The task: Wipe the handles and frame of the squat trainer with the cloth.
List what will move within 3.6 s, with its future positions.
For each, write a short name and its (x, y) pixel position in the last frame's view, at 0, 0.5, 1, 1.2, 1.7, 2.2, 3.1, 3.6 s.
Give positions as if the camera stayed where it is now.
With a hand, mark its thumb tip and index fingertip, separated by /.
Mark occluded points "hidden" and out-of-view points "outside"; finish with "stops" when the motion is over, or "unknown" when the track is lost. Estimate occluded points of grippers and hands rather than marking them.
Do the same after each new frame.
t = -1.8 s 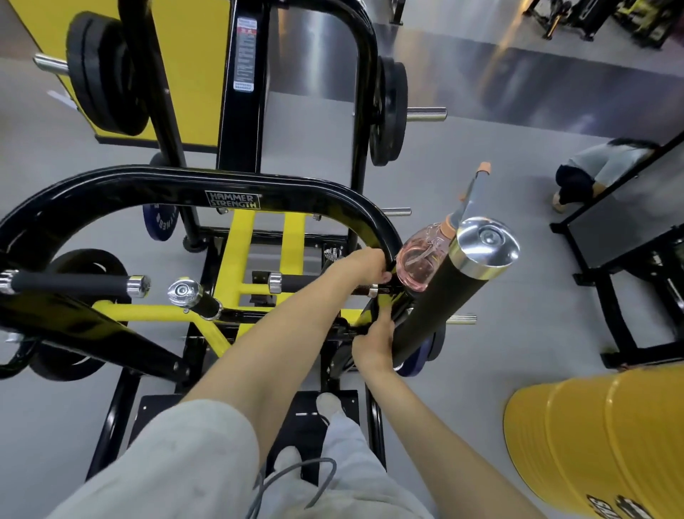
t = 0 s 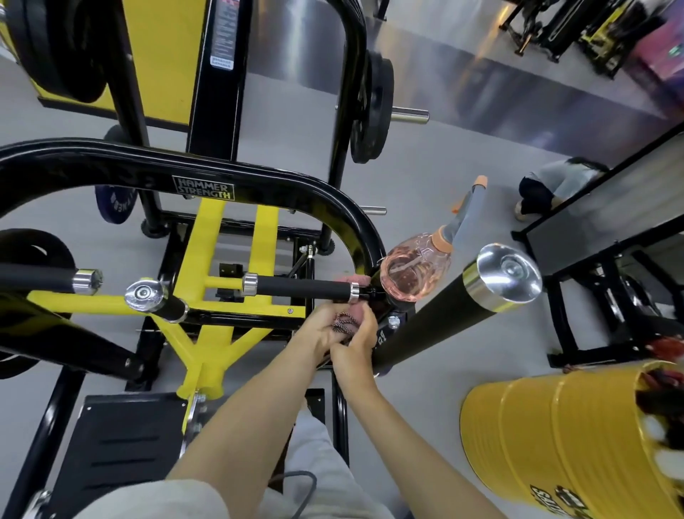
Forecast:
pink cleaning cloth: (347, 321) (339, 323) (342, 269) (336, 289) (330, 289) (313, 281) (345, 310) (332, 324)
right hand: (328, 342)/(359, 302) (340, 345)/(358, 301) (335, 347)/(366, 304) (334, 337)/(359, 302) (332, 343)/(355, 299) (336, 324)/(350, 304) (343, 347)/(355, 298) (340, 344)/(356, 298)

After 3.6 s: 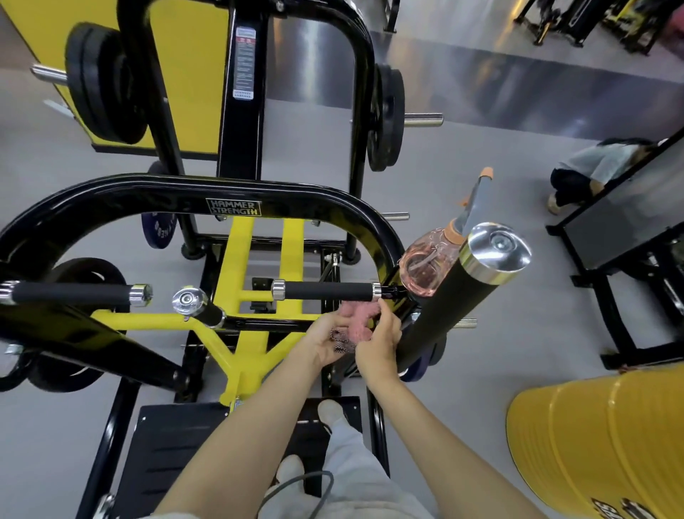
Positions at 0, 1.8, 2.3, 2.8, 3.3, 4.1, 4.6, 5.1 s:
pink cleaning cloth: (357, 324) (337, 309) (330, 315) (323, 321) (287, 348) (238, 390) (272, 396) (298, 396)
clear pink spray bottle: (433, 259) (433, 259) (404, 261) (376, 264) (245, 333) (173, 440) (199, 445) (230, 433)
left hand: (358, 327)/(364, 315) (370, 276)/(359, 262) unknown
right hand: (366, 343)/(379, 298) (348, 289)/(341, 281) unknown

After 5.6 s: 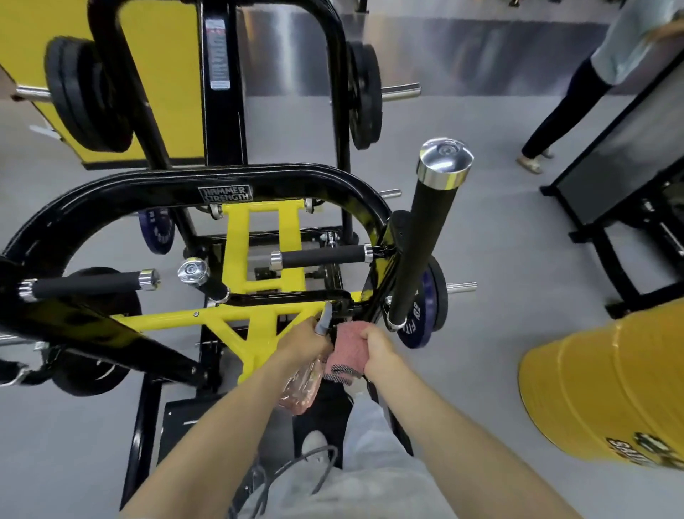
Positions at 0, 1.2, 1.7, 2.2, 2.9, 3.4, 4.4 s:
pink cleaning cloth: (348, 352) (330, 305) (334, 307) (337, 299) (217, 259) (187, 252) (137, 264)
clear pink spray bottle: (303, 378) (425, 215) (424, 215) (415, 208) stops
left hand: (335, 332)/(325, 333) (437, 180)/(427, 156) (447, 184)/(428, 150) (385, 210)/(359, 163) (221, 246)/(230, 241) (184, 253)/(209, 257) (131, 279)/(155, 270)
right hand: (356, 336)/(357, 338) (335, 289)/(337, 289) (339, 290)/(341, 292) (340, 285)/(341, 283) (221, 245)/(205, 233) (228, 279)/(214, 270) (232, 282)/(208, 266)

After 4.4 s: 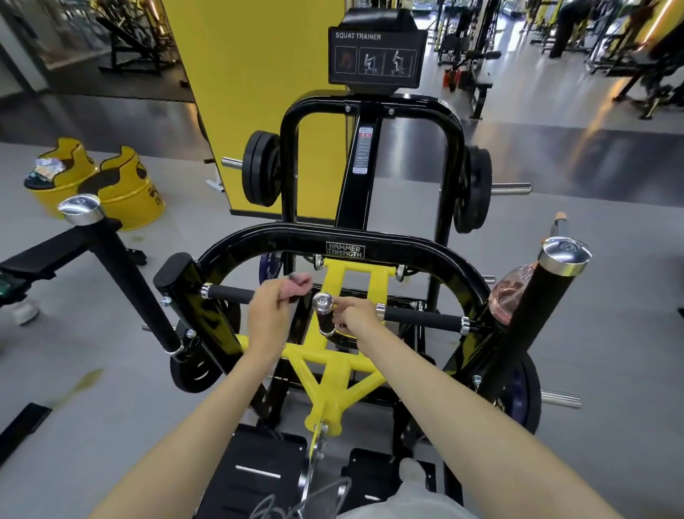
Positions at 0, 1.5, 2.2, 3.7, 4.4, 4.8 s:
pink cleaning cloth: (294, 287) (310, 313) (319, 336) (304, 321) (301, 309) (314, 275)
left hand: (286, 297)/(305, 294) (313, 292)/(327, 291) (315, 320)/(324, 322) (304, 310)/(312, 315) (307, 300)/(321, 312) (319, 270)/(332, 273)
right hand: (345, 319)/(330, 302) (337, 294)/(337, 301) (316, 300)/(325, 305) (316, 300)/(349, 281) (318, 301)/(352, 283) (331, 286)/(359, 281)

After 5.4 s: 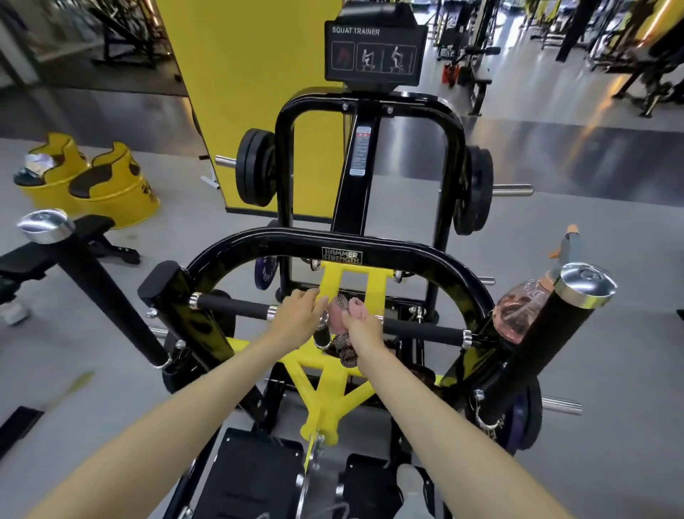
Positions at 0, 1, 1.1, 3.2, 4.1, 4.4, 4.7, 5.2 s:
pink cleaning cloth: (344, 326) (325, 345) (327, 345) (322, 364) (311, 348) (315, 360) (321, 360) (303, 356)
left hand: (325, 298)/(320, 302) (321, 295)/(319, 297) (322, 295)/(320, 298) (314, 353)/(319, 353) (306, 332)/(317, 343) (303, 346)/(320, 348) (305, 358)/(318, 346) (313, 333)/(320, 332)
right hand: (343, 313)/(350, 303) (337, 345)/(329, 334) (336, 347)/(330, 328) (310, 314)/(320, 311) (307, 315)/(317, 312) (309, 315)/(319, 313) (309, 315)/(320, 313) (349, 344)/(347, 352)

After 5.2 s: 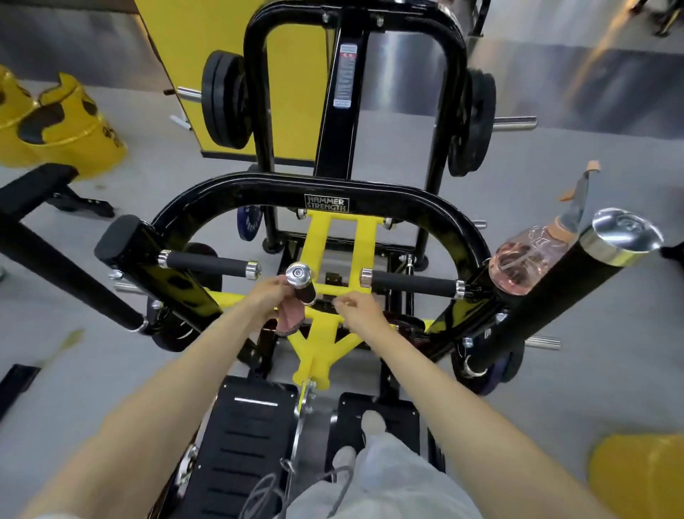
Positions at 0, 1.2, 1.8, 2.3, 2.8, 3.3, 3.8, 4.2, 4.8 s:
pink cleaning cloth: (289, 312) (317, 309) (336, 300) (359, 309) (362, 314) (364, 318) (423, 362) (402, 341) (371, 309)
left hand: (298, 288)/(306, 287) (306, 338)/(312, 333) (349, 309)/(341, 308) (357, 339)/(352, 299) (351, 338)/(351, 314) (334, 340)/(353, 301) (424, 347)/(426, 326) (433, 325)/(426, 328) (356, 329)/(367, 299)
right hand: (337, 299)/(335, 306) (366, 320)/(361, 296) (382, 319)/(379, 296) (394, 319)/(394, 295) (393, 331)/(405, 299) (411, 355)/(430, 330) (425, 358)/(424, 347) (417, 352)/(420, 332) (403, 347)/(418, 311)

